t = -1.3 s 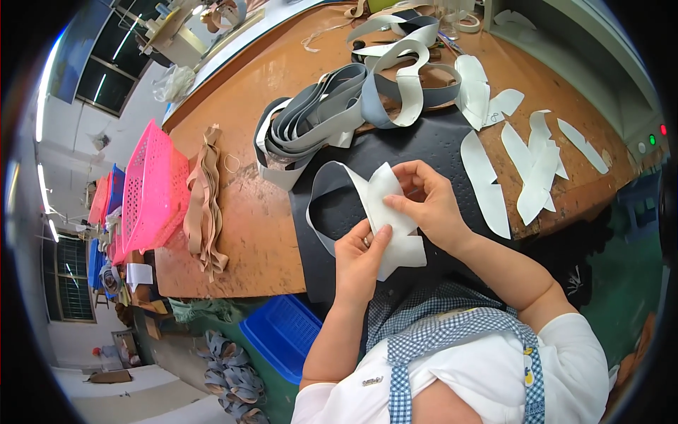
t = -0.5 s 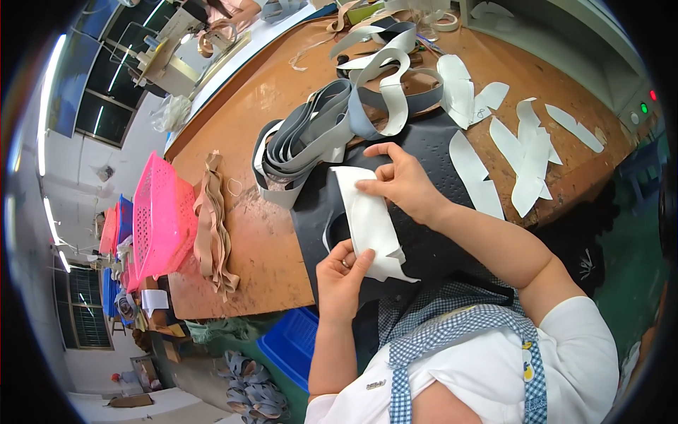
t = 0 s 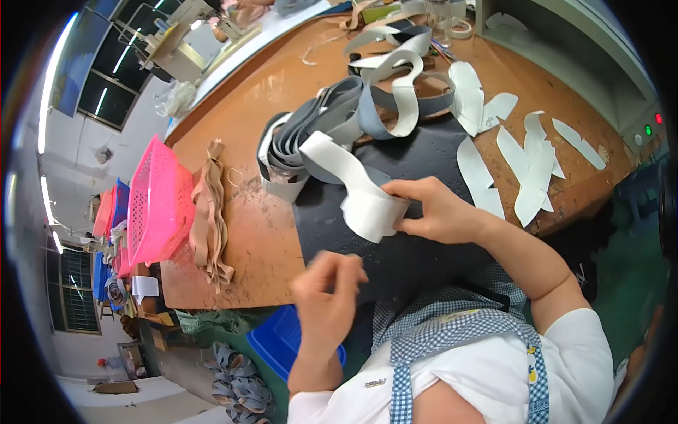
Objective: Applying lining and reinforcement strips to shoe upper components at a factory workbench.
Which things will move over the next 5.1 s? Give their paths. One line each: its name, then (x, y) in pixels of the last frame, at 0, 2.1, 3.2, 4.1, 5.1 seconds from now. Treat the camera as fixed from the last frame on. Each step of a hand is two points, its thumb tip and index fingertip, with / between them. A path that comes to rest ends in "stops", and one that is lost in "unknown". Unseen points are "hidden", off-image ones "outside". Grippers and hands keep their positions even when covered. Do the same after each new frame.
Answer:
grey and white looped shoe upper: (355, 191) (392, 205) (383, 208) (379, 217) (362, 220)
left hand: (356, 257)/(358, 266) (382, 209)/(376, 201) (381, 209)/(388, 198) (389, 227)/(390, 217) (327, 209)/(335, 204)
right hand: (400, 230)/(376, 203) (406, 237)/(394, 231) (401, 197)/(414, 213) (383, 187)/(388, 210) (380, 238)/(384, 230)

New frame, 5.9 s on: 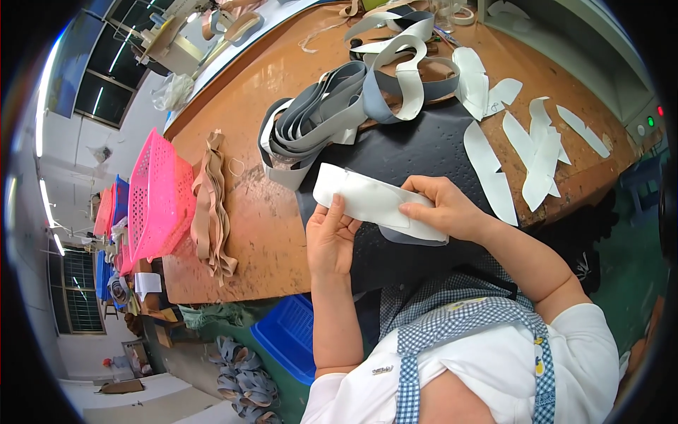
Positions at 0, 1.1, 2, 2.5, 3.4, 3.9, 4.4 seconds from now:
grey and white looped shoe upper: (377, 204) (376, 196) (382, 192) (383, 195) (395, 203) (382, 211) (375, 195)
left hand: (338, 197)/(341, 186) (391, 220)/(384, 212) (338, 214)/(344, 215) (371, 203)/(372, 201) (372, 203)/(388, 207) (390, 225)/(377, 211) (398, 221)/(384, 216)
right hand: (402, 210)/(400, 206) (405, 215)/(395, 211) (419, 207)/(399, 192) (402, 218)/(394, 205) (397, 187)/(400, 194) (400, 211)/(407, 198) (405, 210)/(398, 194)

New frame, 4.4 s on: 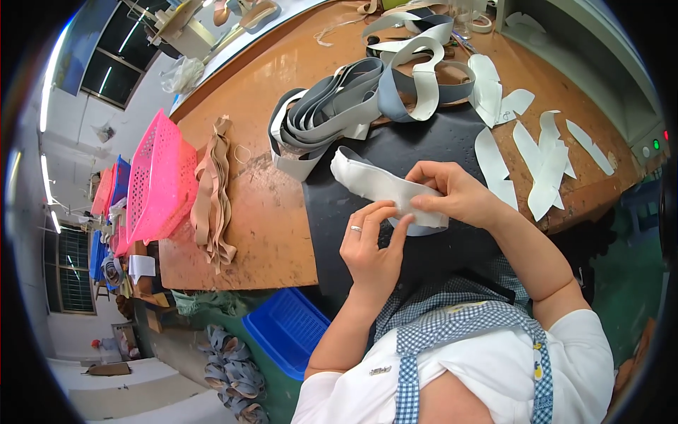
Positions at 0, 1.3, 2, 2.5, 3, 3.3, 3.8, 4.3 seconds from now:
grey and white looped shoe upper: (386, 191) (382, 177) (418, 183) (414, 187) (404, 184) (400, 180) (387, 186) (385, 181)
left hand: (406, 219)/(393, 212) (331, 204)/(335, 197) (403, 213)/(395, 201) (405, 215)/(403, 199) (393, 210)/(393, 200) (396, 214)/(395, 196) (387, 213)/(386, 195) (377, 214)/(377, 204)
right hand: (415, 208)/(408, 191) (405, 212)/(408, 157) (428, 198)/(424, 191) (415, 193)/(414, 185) (406, 186)/(407, 176) (401, 183)/(404, 177) (396, 176)/(404, 172) (391, 159)/(399, 147)

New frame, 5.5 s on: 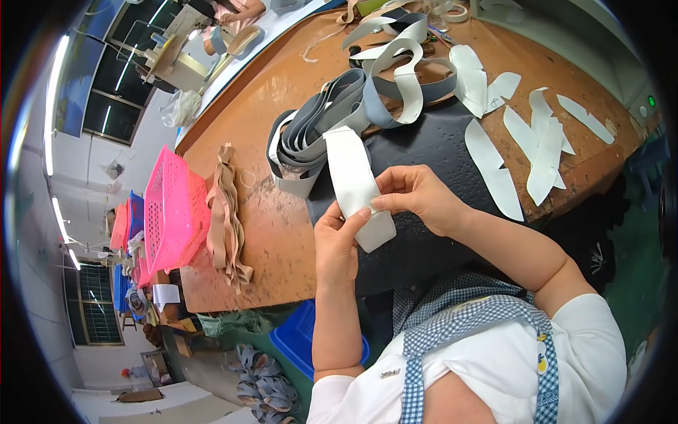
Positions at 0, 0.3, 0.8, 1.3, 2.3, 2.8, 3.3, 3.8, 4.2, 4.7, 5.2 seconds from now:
grey and white looped shoe upper: (356, 189) (354, 184) (357, 185) (362, 182) (393, 199) (379, 188) (374, 197) (417, 227) (378, 123) (370, 198) (404, 182)
bunch of white reinforcement pieces: (539, 143) (539, 143) (539, 143) (539, 143) (539, 143) (539, 143) (539, 143) (539, 143) (539, 143) (538, 148) (539, 72)
left hand: (366, 209)/(360, 193) (367, 212)/(360, 192) (370, 208)/(365, 192) (365, 210)/(368, 198) (391, 225)/(395, 218) (330, 211)/(334, 195) (346, 195)/(368, 191) (356, 254)/(390, 197) (330, 193)/(328, 182) (304, 211)/(309, 178) (358, 232)/(350, 182)
right hand: (376, 202)/(372, 194) (376, 204)/(372, 196) (380, 210)/(374, 192) (379, 205)/(374, 193) (392, 178)/(390, 165) (453, 177)/(431, 165) (400, 188)/(394, 174) (429, 232)/(387, 203) (423, 72)/(425, 64) (546, 87)/(538, 72) (569, 37)/(567, 36)

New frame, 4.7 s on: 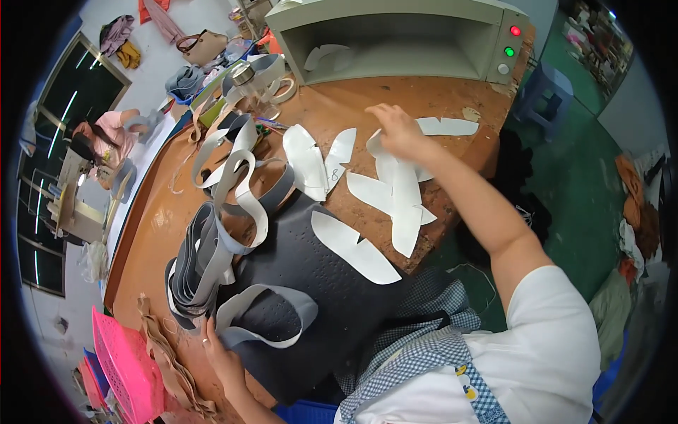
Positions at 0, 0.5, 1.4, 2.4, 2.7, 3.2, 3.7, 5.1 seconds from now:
grey and white looped shoe upper: (267, 315) (281, 327) stops
bunch of white reinforcement pieces: (396, 191) (370, 115) (383, 169) (379, 227) (363, 175) (320, 177) (353, 194) hidden
white notched reinforcement piece: hidden hidden (387, 59) (371, 55) (371, 55) (371, 55) (371, 55) hidden
white notched reinforcement piece: hidden hidden hidden hidden hidden (429, 82) (429, 60) hidden
left hand: (221, 347)/(210, 319) (257, 360)/(230, 327) (371, 157)/(372, 151) (364, 188)/(362, 177) (348, 153)/(348, 154) (314, 159)/(310, 156) (351, 171)/(346, 167) (342, 345)/(338, 325)
right hand: (380, 128)/(367, 118) (391, 57)/(388, 57) (402, 38)/(403, 38) (419, 35)/(422, 41) (391, 46)/(398, 51) (435, 58)/(433, 58) (430, 48)/(437, 40) (332, 218)/(330, 213)

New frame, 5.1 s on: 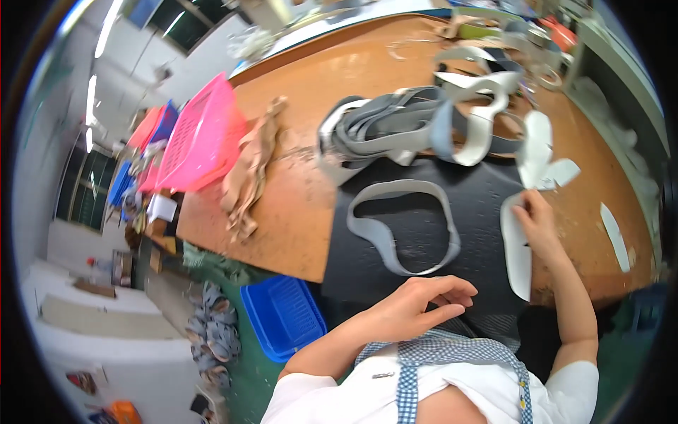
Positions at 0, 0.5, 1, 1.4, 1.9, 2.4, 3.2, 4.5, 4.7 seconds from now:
white notched reinforcement piece: (516, 246) (578, 224) stops
bundle of tan strips: (250, 170) (237, 178) (246, 176) (248, 189) (235, 173) (230, 207) (214, 214) (265, 193) (258, 192)
left hand: (457, 305)/(469, 288) (266, 165)/(252, 160) (292, 196)/(282, 176) (270, 196)/(265, 182) (250, 150)/(250, 136) (250, 161)/(247, 150) (205, 133)/(198, 124) (290, 205)/(283, 178) (281, 206)/(270, 189)
right hand: (519, 207)/(521, 202) (606, 198)/(611, 183) (329, 147)/(335, 147) (291, 144)/(300, 137) (278, 123)/(275, 114) (266, 159)/(257, 155) (267, 176)/(251, 154) (285, 137)/(279, 138) (275, 137)/(271, 134)

